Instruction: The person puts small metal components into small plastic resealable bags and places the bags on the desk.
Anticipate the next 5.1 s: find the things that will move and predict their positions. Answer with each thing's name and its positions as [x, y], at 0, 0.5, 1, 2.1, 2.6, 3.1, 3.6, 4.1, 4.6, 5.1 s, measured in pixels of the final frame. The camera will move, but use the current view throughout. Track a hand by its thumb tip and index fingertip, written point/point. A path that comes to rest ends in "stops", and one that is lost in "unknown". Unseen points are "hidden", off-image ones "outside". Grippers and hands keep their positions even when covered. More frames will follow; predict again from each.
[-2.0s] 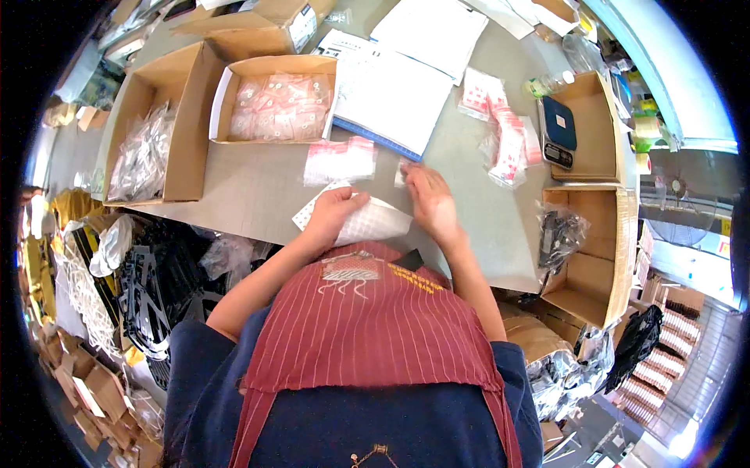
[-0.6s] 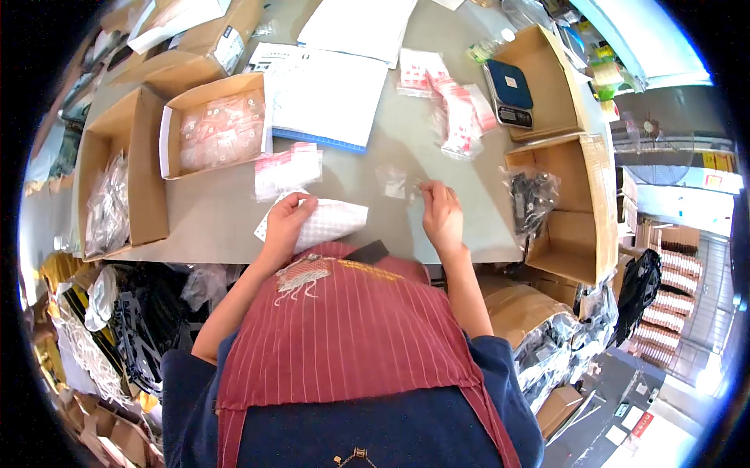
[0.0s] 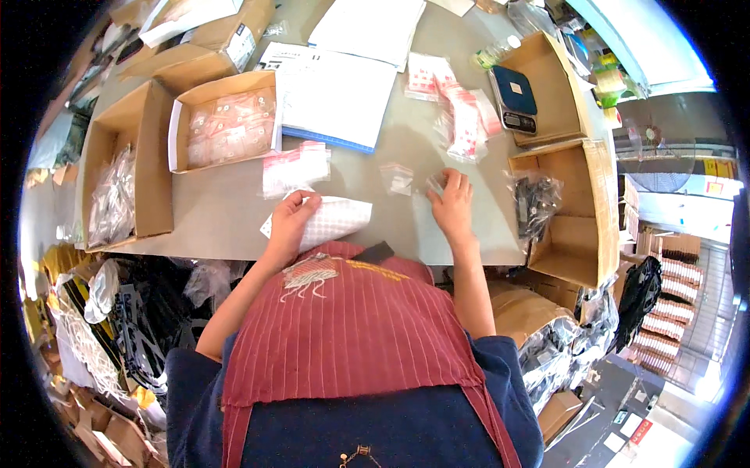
small clear zip bag: [432, 187] [278, 127] hidden hidden hidden hidden hidden hidden hidden hidden
small clear zip bag: [400, 180] [400, 180] [400, 180] [414, 178] [277, 137] hidden hidden hidden hidden hidden
small clear zip bag: hidden hidden [391, 178] [391, 178] [391, 178] [391, 178] [396, 169] [267, 117] hidden hidden
left hand: [318, 200]/[321, 200] [317, 202]/[326, 199] [314, 197]/[315, 198] [317, 199]/[322, 201] [306, 196]/[310, 200] [322, 194]/[326, 201] [321, 196]/[324, 202] [312, 196]/[316, 202] [310, 188]/[317, 198] [304, 196]/[307, 205]
right hand: [434, 190]/[441, 181] [285, 120]/[288, 118] [325, 198]/[326, 187] [421, 170]/[425, 165] [291, 153]/[292, 139] [341, 199]/[339, 192] [402, 177]/[402, 171] [271, 125]/[279, 115] [323, 195]/[323, 186] [346, 182]/[343, 177]

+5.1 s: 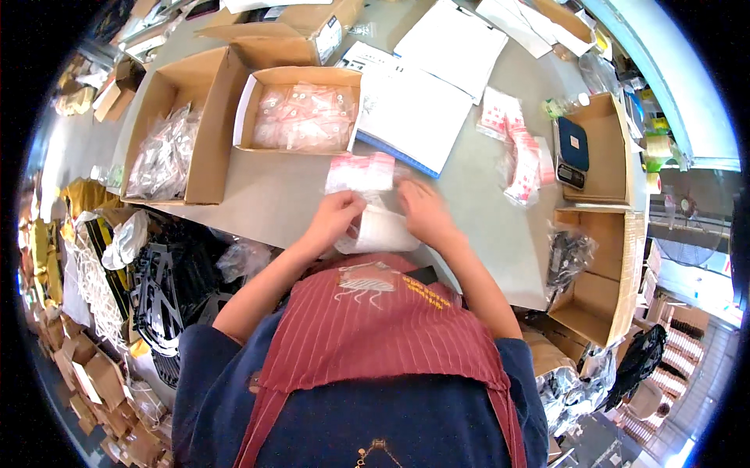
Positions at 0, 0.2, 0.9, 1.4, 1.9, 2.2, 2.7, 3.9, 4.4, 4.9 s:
white sticker sheet: [377, 229] [382, 229] [382, 226] [364, 218] [363, 225] [372, 233] [382, 227] [387, 227] [369, 216] [363, 219]
small clear zip bag: hidden [419, 192] [439, 198] [355, 138] hidden hidden hidden hidden hidden hidden
left hand: [362, 203]/[363, 212] [360, 205]/[360, 212] [355, 202]/[358, 210] [335, 197]/[340, 201] [336, 202]/[338, 196] [371, 225]/[375, 218] [376, 230]/[375, 228] [378, 213]/[379, 201] [397, 230]/[400, 220] [393, 228]/[400, 214]
right hand: [406, 199]/[404, 193] [436, 206]/[434, 200] [446, 191]/[449, 182] [362, 136]/[363, 132] [397, 221]/[399, 214] [388, 232]/[391, 219] [400, 233]/[401, 226] [422, 190]/[428, 189] [423, 189]/[425, 183] [420, 189]/[432, 181]

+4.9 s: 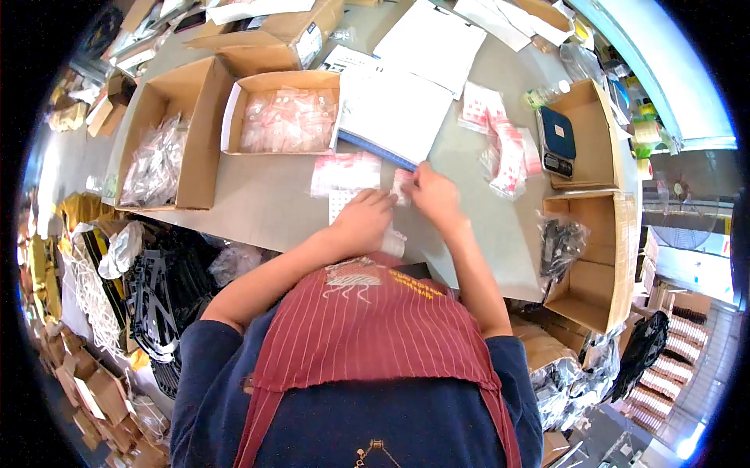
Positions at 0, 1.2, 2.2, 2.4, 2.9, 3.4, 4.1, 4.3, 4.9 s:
white sticker sheet: [352, 218] [362, 214] [368, 213] [368, 211] [365, 226] [371, 226] [375, 216] [375, 216] [355, 209]
small clear zip bag: [403, 183] [406, 188] [399, 167] [334, 125] hidden hidden hidden hidden hidden
left hand: [382, 225]/[388, 211] [381, 224]/[381, 220] [381, 225]/[382, 218] [381, 227]/[382, 222] [365, 208]/[361, 203] [372, 213]/[371, 213] [376, 221]/[372, 217] [375, 223]/[374, 219] [389, 229]/[388, 227]
right hand: [407, 186]/[419, 178] [420, 186]/[415, 182] [410, 160]/[413, 152] [342, 122]/[345, 115] [376, 206]/[373, 193] [390, 223]/[388, 211] [403, 190]/[405, 187] [395, 188]/[403, 185] [444, 200]/[453, 192]

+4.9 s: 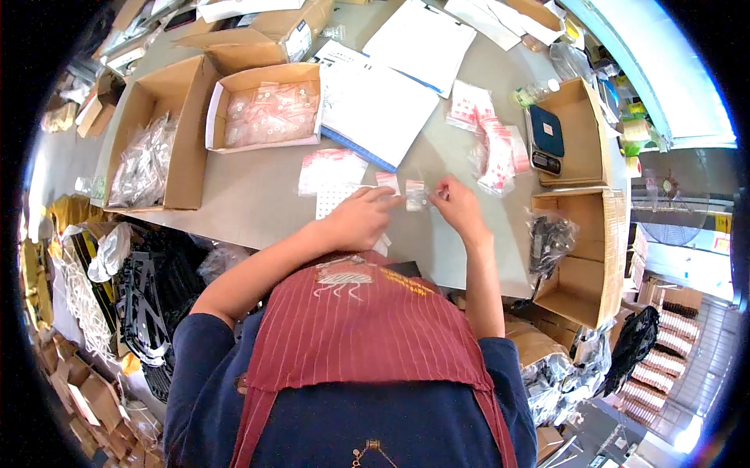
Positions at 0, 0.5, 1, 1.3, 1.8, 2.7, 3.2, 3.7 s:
white sticker sheet: [342, 208] [340, 210] [346, 207] [361, 215] [299, 214] stops
small clear zip bag: [415, 195] [416, 192] [431, 206] [431, 206] [431, 206] [432, 216] [410, 194] [307, 114]
left hand: [376, 228]/[375, 226] [377, 227]/[378, 223] [378, 228]/[377, 223] [352, 217]/[350, 214] [243, 202]/[246, 200] [252, 210]/[253, 208] [252, 215]/[253, 210] [263, 218]/[263, 211]
right hand: [431, 198]/[440, 190] [419, 191]/[425, 185] [427, 188]/[434, 187] [430, 189]/[435, 186] [425, 179]/[429, 183] [442, 223]/[434, 201] [419, 202]/[418, 194] [307, 125]/[310, 111]

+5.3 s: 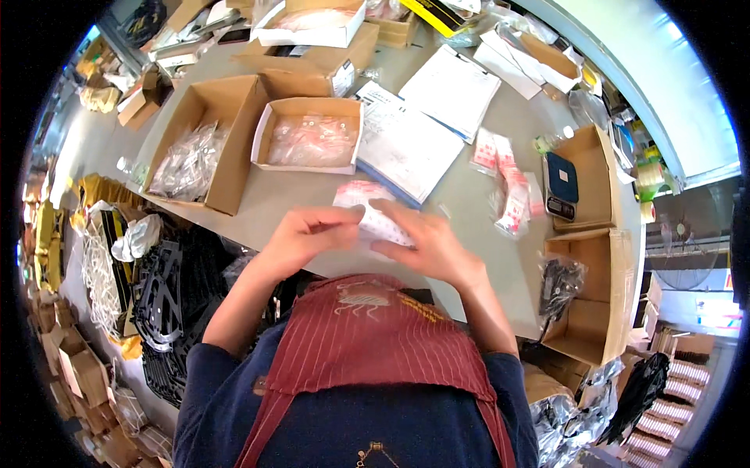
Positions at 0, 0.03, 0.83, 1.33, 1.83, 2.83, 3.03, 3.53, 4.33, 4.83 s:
white sticker sheet: [377, 228] [376, 231] [378, 249] [376, 244] [343, 234] [335, 235] [346, 236] [367, 246] [355, 244] [341, 231]
small clear zip bag: [442, 213] [442, 213] [442, 213] [442, 213] [442, 213] [440, 232] [455, 218] stops
left hand: [353, 229]/[361, 226] [349, 226]/[357, 217] [370, 231]/[371, 225] [376, 223]/[375, 217] [329, 205]/[330, 203] [317, 205]/[321, 203] [326, 204]/[331, 203] [349, 220]/[347, 216] [348, 215]/[351, 217] [324, 204]/[328, 209]
right hand: [378, 251]/[378, 200] [379, 251]/[380, 202] [401, 243]/[403, 231] [398, 226]/[401, 216] [440, 217]/[441, 212] [448, 228]/[450, 225] [445, 232]/[447, 228] [401, 230]/[404, 222] [388, 236]/[383, 223] [416, 218]/[418, 207]

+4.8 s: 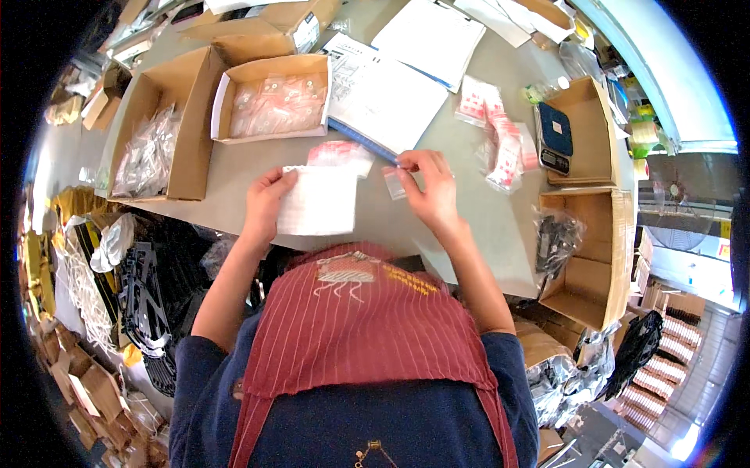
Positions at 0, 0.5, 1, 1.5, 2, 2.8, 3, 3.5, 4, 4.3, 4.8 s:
white sticker sheet: [318, 200] [299, 198] stops
whitish zip bags with red strip: [395, 183] [436, 186] [438, 183] [409, 180] [396, 185] stops
small clear zip bag: [454, 189] [454, 189] [454, 189] [454, 189] [454, 189] [426, 201] [425, 200] [443, 201] [457, 202] [450, 194] [459, 197]
left hand: [295, 173]/[301, 177] [270, 179]/[274, 179] stops
right hand: [400, 178]/[402, 166] [448, 188]/[464, 173] [444, 184]/[459, 183] [422, 186]/[426, 184] [445, 192]/[448, 181] [432, 206]/[431, 196] [437, 208]/[437, 200] [423, 202]/[431, 190] [469, 195]/[475, 188] [442, 202]/[444, 193] [467, 201]/[471, 196]

